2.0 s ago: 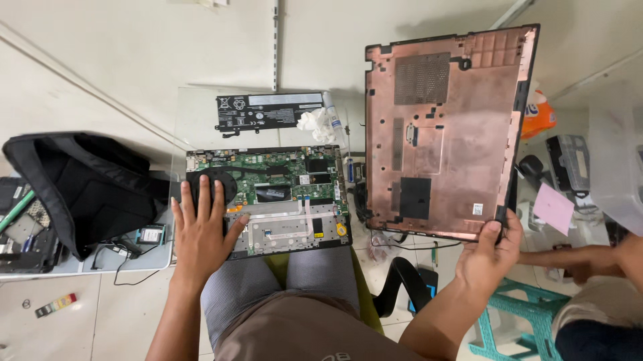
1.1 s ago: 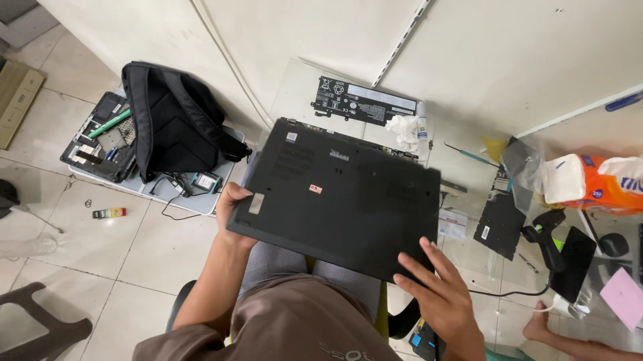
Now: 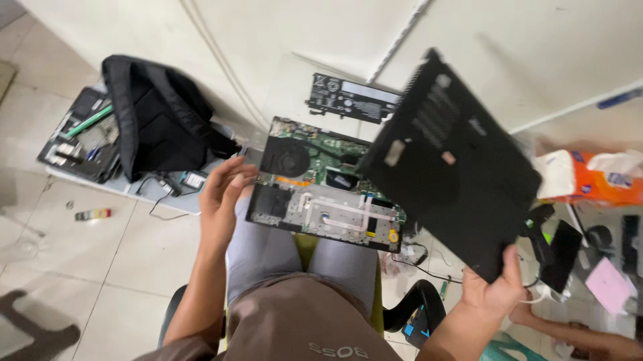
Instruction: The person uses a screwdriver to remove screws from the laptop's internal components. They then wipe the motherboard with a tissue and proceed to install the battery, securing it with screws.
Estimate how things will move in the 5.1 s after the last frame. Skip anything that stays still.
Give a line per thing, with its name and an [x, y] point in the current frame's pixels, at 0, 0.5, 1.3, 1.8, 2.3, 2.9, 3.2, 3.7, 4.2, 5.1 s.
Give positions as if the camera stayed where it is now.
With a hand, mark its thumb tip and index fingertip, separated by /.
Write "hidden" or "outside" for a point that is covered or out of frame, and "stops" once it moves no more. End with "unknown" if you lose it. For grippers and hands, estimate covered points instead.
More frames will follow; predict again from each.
black laptop bottom cover: [452, 165] [513, 199] [471, 188] [469, 180] stops
black laptop battery: [355, 99] [355, 99] [358, 88] [354, 132] [363, 234] [347, 222] [389, 234] [314, 229] [370, 272] [373, 256]
left hand: [242, 177]/[243, 159] [342, 133]/[330, 99] [325, 84]/[313, 56] [303, 138]/[278, 113] [311, 241]/[306, 243] [315, 242]/[307, 214] [334, 241]/[299, 184] [275, 228]/[319, 185] [350, 262]/[363, 243] [315, 147]/[302, 131]
right hand: [512, 247]/[508, 228] [516, 270]/[529, 263] [456, 247]/[447, 246] [466, 242]/[441, 243] [425, 244]/[402, 241] [413, 244]/[398, 237] [442, 268]/[427, 253] [327, 316]/[332, 276] [381, 265]/[369, 257] [388, 249]/[377, 243]

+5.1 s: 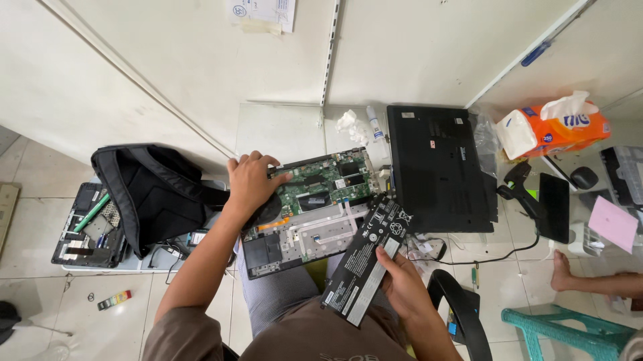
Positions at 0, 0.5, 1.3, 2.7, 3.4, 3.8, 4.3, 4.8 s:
black laptop battery: [368, 261] [366, 223] [349, 157] [303, 161] [331, 169] [326, 171] [321, 175] [321, 175]
left hand: [290, 176]/[276, 166] [263, 190]/[244, 190] [272, 229]/[265, 238] [345, 255]/[348, 270] [255, 180]/[246, 169] [249, 172]/[239, 161] [242, 240]/[259, 257] [250, 230]/[263, 253]
right hand: [380, 250]/[369, 248] [377, 212]/[376, 216] [341, 144]/[348, 145] [288, 152]/[303, 157] [307, 161]/[304, 149] [304, 170]/[300, 152] [302, 173]/[302, 153] [383, 234]/[387, 256]

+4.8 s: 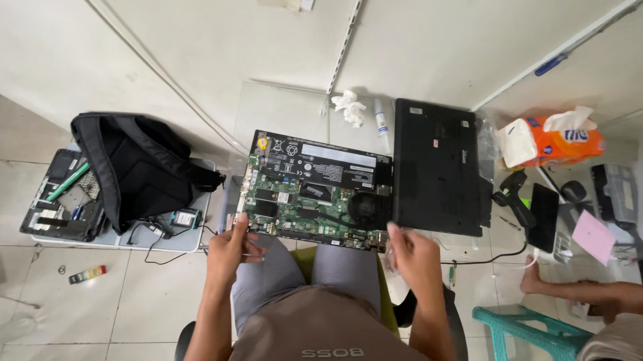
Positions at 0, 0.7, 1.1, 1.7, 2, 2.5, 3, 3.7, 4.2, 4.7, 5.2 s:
black laptop battery: [321, 163] [305, 164] [295, 160] [300, 154] [303, 154] [296, 154] [298, 154] [283, 164] [292, 168] stops
open laptop with exposed motherboard: [315, 191] [305, 195] [298, 191] [303, 182] [305, 181] [304, 180] [308, 182] [305, 181] [314, 174] stops
left hand: [245, 215]/[257, 240] [236, 232]/[247, 260] [238, 238]/[252, 267] [264, 239]/[277, 263] [254, 238]/[250, 239] [241, 221]/[210, 220] [257, 236]/[261, 259] [316, 261]/[323, 279] [350, 248]/[354, 269] [293, 241]/[275, 233] [295, 234]/[259, 199]
right hand: [383, 229]/[384, 252] [377, 245]/[373, 241] [378, 225]/[376, 218] [349, 202]/[350, 189] [274, 191]/[271, 190] [273, 190]/[274, 189] [369, 212]/[369, 228] [353, 176]/[370, 164] [323, 206]/[322, 192] [307, 215]/[312, 205] [311, 213]/[310, 204]

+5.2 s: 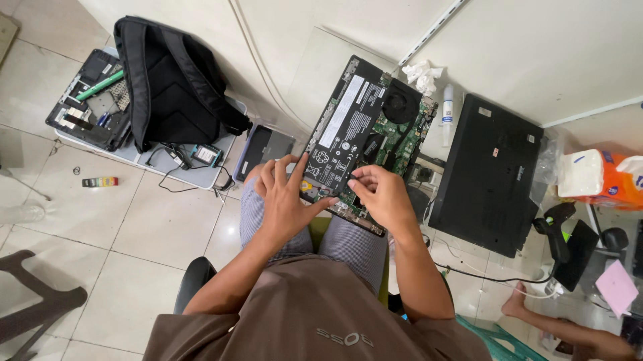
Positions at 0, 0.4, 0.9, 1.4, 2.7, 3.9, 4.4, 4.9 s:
left hand: [334, 200]/[307, 155] [335, 196]/[308, 153] [321, 184]/[304, 161] [328, 186]/[317, 167] [319, 183]/[309, 174] [329, 220]/[340, 188] [330, 218]/[345, 187] [332, 216]/[342, 186]
right hand: [355, 184]/[356, 175] [352, 187]/[355, 165] [346, 194]/[351, 175] [347, 194]/[350, 179] [349, 192]/[352, 191] [352, 203]/[356, 195] [336, 216]/[353, 195] [336, 213]/[350, 197]

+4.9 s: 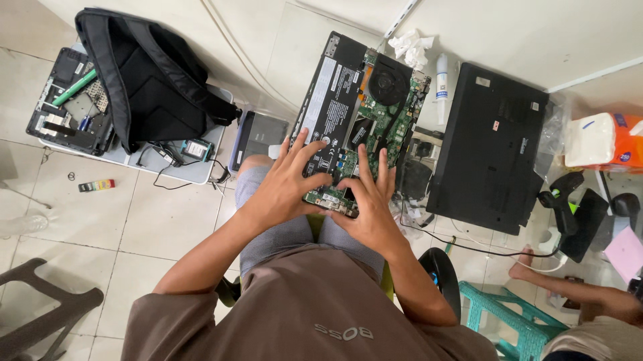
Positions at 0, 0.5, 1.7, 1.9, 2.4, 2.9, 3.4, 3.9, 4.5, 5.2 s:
black laptop battery: [329, 117] [325, 124] [319, 123] [321, 126] [287, 113] [321, 109] [335, 110] [341, 117] stops
open laptop with exposed motherboard: [354, 125] [350, 128] [346, 133] [347, 136] [307, 140] [327, 149] [335, 147] stops
left hand: [321, 214]/[328, 183] [326, 213]/[321, 166] [337, 215]/[347, 222] [331, 210]/[344, 221] [282, 200]/[275, 214] [273, 177]/[242, 141] [277, 153]/[246, 132] [276, 144]/[245, 131] [278, 140]/[273, 110] [277, 137]/[269, 115]
right hand: [325, 211]/[338, 192] [320, 208]/[336, 191] [411, 66]/[418, 61] [404, 70]/[417, 67] [387, 106]/[402, 115] [391, 178]/[413, 177] [391, 201]/[411, 195] [410, 148]/[421, 127] [371, 143]/[370, 99] [376, 147]/[371, 117]

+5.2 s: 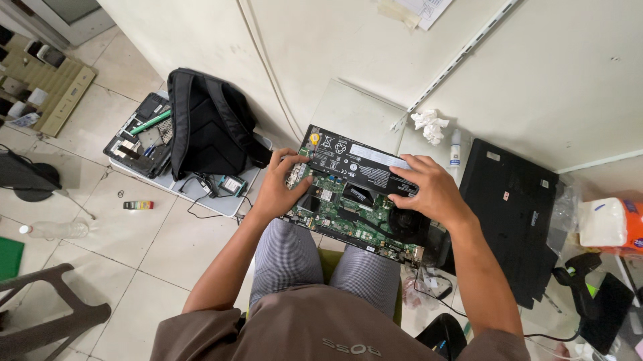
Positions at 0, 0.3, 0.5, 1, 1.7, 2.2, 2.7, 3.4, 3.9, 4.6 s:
left hand: [310, 176]/[307, 158] [309, 176]/[308, 163] [309, 177]/[313, 159] [310, 180]/[327, 159] [311, 177]/[325, 159] [311, 176]/[323, 159] [309, 175]/[322, 157] [301, 158]/[302, 135] [312, 162]/[316, 144] [315, 163]/[320, 150]

